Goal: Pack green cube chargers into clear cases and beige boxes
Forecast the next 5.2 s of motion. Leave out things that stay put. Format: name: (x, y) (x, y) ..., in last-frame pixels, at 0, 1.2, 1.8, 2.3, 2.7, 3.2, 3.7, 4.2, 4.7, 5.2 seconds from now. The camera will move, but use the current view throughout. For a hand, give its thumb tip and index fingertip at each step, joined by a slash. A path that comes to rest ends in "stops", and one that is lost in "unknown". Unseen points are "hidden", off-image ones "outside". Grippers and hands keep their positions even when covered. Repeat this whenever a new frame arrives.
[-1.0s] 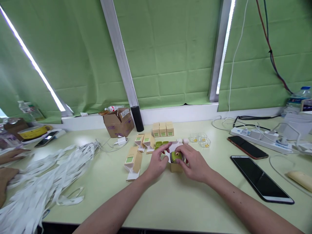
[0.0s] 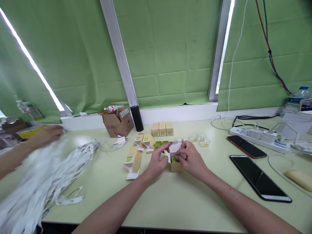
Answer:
left hand: (167, 158)/(172, 143) (173, 155)/(171, 144) (173, 156)/(170, 147) (172, 155)/(171, 151) (172, 156)/(172, 155) (171, 160)/(171, 159) (170, 162)/(172, 162) (170, 164)/(171, 165) (170, 166)/(171, 167) (165, 155)/(171, 153)
right hand: (178, 156)/(176, 159) (179, 152)/(181, 147) (177, 155)/(179, 149) (177, 155)/(178, 149) (182, 154)/(180, 153) (182, 159)/(181, 159) (183, 161)/(181, 162) (184, 162)/(183, 164) (184, 163)/(186, 167) (184, 165)/(181, 157)

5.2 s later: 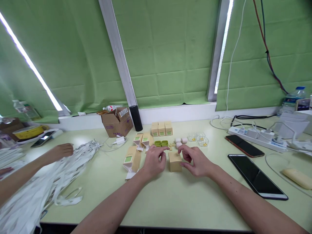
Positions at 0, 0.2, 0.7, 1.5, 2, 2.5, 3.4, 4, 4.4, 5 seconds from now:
beige cardboard box: (175, 162) (174, 161) (174, 161) (174, 159) (175, 159) (179, 135) (177, 131) (175, 128) stops
left hand: (165, 155)/(170, 152) (164, 156)/(168, 158) (163, 155)/(169, 153) (161, 146)/(162, 158) (163, 147)/(163, 151) (163, 148)/(164, 151) (167, 150)/(168, 154) (167, 150)/(168, 155) (168, 151)/(169, 156) (171, 158)/(172, 163)
right hand: (184, 164)/(180, 156) (184, 159)/(180, 152) (183, 162)/(179, 154) (187, 158)/(184, 156) (178, 165)/(175, 153) (183, 140)/(178, 130) (182, 134)/(179, 132) (180, 134)/(177, 131) (177, 133)/(176, 131) (177, 145)/(178, 145)

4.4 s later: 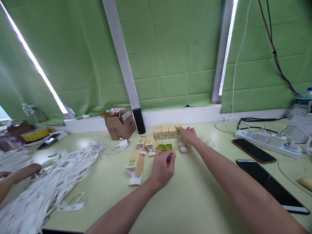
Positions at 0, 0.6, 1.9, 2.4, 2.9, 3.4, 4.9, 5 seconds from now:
green square case lid: hidden (160, 153) (169, 152) (181, 153) (178, 155) (179, 155) (170, 147) (169, 146)
left hand: (173, 155)/(174, 161) (176, 163)/(177, 168) (162, 160)/(165, 161) (172, 159)/(177, 151) (175, 158)/(178, 152) (176, 154)/(176, 155) (170, 150)/(169, 140) (169, 149)/(168, 141)
right hand: (182, 136)/(180, 134) (182, 149)/(183, 149) (182, 161)/(179, 152) (184, 159)/(181, 148) (183, 162)/(182, 147) (181, 162)/(177, 149) (176, 163)/(172, 156) (175, 164)/(174, 158)

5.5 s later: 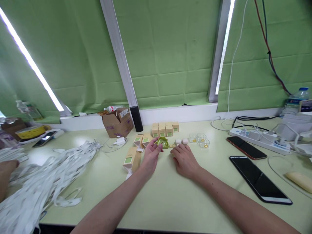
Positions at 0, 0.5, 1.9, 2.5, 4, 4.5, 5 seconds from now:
green square case lid: (162, 142) (162, 143) (170, 150) (170, 152) (174, 148) (173, 150) (173, 151)
left hand: (162, 145)/(160, 138) (163, 145)/(160, 139) (175, 157)/(167, 145) (177, 160)/(169, 147) (169, 151)/(167, 145) (169, 151)/(169, 152) (169, 151)/(169, 154)
right hand: (176, 158)/(172, 156) (173, 161)/(171, 161) (177, 151)/(174, 149) (176, 152)/(172, 153) (178, 154)/(174, 143) (177, 155)/(173, 145) (177, 155)/(173, 146)

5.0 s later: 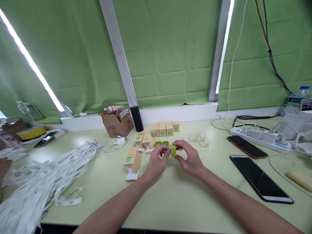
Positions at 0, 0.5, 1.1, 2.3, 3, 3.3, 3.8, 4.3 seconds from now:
left hand: (170, 150)/(169, 153) (169, 150)/(168, 153) (169, 149)/(167, 153) (171, 155)/(172, 144) (171, 154)/(172, 144) (170, 154)/(171, 144) (170, 153)/(169, 142) (167, 146)/(165, 153)
right hand: (177, 155)/(173, 146) (177, 154)/(173, 146) (177, 154)/(173, 145) (178, 155)/(172, 147) (178, 155)/(171, 152) (178, 154)/(171, 152) (177, 155)/(175, 144) (176, 154)/(171, 145)

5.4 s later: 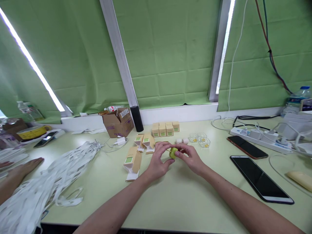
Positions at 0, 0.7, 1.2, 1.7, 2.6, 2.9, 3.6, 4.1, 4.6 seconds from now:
green square case lid: (173, 153) (166, 145) (165, 144) (166, 145) (169, 147) stops
pale pink cube charger: hidden (179, 145) (179, 141) (179, 142) (175, 148) stops
left hand: (174, 159)/(175, 147) (166, 148)/(165, 141) (166, 147)/(163, 140) (166, 147)/(165, 140) (171, 148)/(168, 143) (171, 149)/(168, 144) (174, 153)/(170, 148) (174, 152)/(170, 144) (173, 154)/(171, 142)
right hand: (175, 151)/(171, 149) (184, 148)/(180, 143) (182, 140)/(179, 143) (179, 146)/(179, 140) (174, 146)/(173, 145) (174, 147)/(173, 146) stops

